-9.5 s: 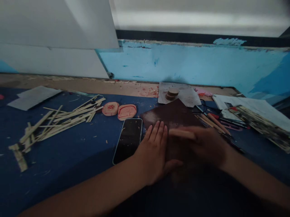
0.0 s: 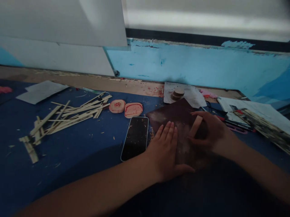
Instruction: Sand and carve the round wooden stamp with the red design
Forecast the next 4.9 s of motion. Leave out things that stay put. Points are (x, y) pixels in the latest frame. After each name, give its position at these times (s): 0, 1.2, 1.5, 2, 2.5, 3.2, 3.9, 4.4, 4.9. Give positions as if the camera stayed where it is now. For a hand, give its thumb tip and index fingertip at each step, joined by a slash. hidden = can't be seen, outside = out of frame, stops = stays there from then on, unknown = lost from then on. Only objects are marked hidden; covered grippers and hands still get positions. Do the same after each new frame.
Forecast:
round wooden stamp with red design: (196, 128) (193, 138) (191, 143) (200, 126) (198, 129) (195, 146) (200, 142) (200, 127) (201, 129)
left hand: (198, 172)/(178, 129) (196, 171)/(178, 131) (196, 172)/(177, 131) (197, 172)/(177, 130) (198, 174)/(177, 131) (198, 174)/(178, 131) (199, 184)/(178, 130) stops
right hand: (189, 137)/(192, 116) (181, 142)/(190, 132) (183, 141)/(191, 133) (184, 135)/(194, 127) (184, 137)/(193, 128) (184, 142)/(193, 133) (188, 146)/(197, 141) (190, 128)/(197, 124) unknown

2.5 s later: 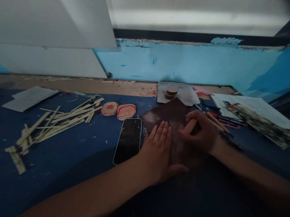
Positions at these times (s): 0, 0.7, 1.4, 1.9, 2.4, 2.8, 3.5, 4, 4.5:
round wooden stamp with red design: (190, 127) (187, 145) (192, 140) (193, 126) (193, 127) (194, 128) (197, 137) (198, 138) (192, 146)
left hand: (191, 172)/(171, 130) (191, 173)/(172, 131) (192, 183)/(171, 129) stops
right hand: (176, 136)/(185, 127) (177, 141)/(185, 132) (181, 145)/(189, 139) (182, 127)/(189, 122) unknown

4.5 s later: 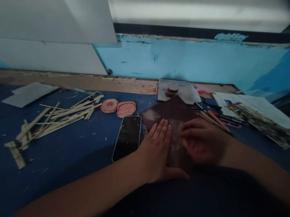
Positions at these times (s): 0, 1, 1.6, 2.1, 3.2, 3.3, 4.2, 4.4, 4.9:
round wooden stamp with red design: (193, 144) (198, 138) (191, 140) (187, 148) (188, 144) (194, 130) (201, 138) (197, 138) (192, 135)
left hand: (194, 181)/(172, 128) (194, 181)/(173, 128) (194, 181)/(172, 128) (194, 182)/(172, 128) (195, 182)/(172, 128) (196, 182)/(172, 128) (194, 151)/(187, 135) (185, 143)/(186, 138) (186, 143)/(186, 133)
right hand: (187, 151)/(180, 139) (192, 144)/(184, 135) (183, 143)/(178, 136) (184, 144)/(179, 139) (182, 141)/(179, 140) (185, 135)/(182, 131) (210, 131)/(193, 131) (202, 129)/(188, 128) (190, 138)/(182, 129)

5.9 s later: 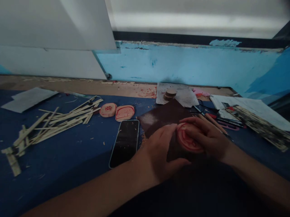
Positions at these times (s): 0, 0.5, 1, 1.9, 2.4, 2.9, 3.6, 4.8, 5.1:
round wooden stamp with red design: (190, 138) (185, 135) (182, 142) (188, 131) (184, 132) (187, 138) (185, 175) (182, 138) (181, 134)
left hand: (190, 164)/(179, 128) (188, 172)/(169, 131) (188, 172)/(169, 131) (188, 171)/(168, 131) (187, 171)/(168, 131) (182, 161)/(169, 132) (173, 156)/(169, 132) unknown
right hand: (185, 130)/(181, 124) (177, 136)/(176, 124) (177, 137)/(175, 124) (179, 135)/(176, 124) (177, 132)/(174, 122) (182, 134)/(179, 124) (182, 178)/(171, 165) (179, 131)/(177, 121) (177, 131)/(173, 121)

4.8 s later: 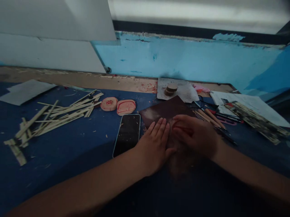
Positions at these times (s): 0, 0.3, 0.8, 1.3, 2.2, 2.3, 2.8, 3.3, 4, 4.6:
round wooden stamp with red design: (183, 130) (181, 127) (181, 134) (181, 136) (187, 133) (190, 125) (192, 126) (192, 131) (181, 137) (188, 123)
right hand: (180, 123)/(177, 114) (177, 124)/(174, 115) (177, 129)/(173, 118) (178, 131)/(174, 121) (184, 129)/(178, 122) (184, 128)/(179, 121) (183, 122)/(178, 118) (183, 121)/(178, 118) (178, 131)/(174, 120) (179, 128)/(175, 119)

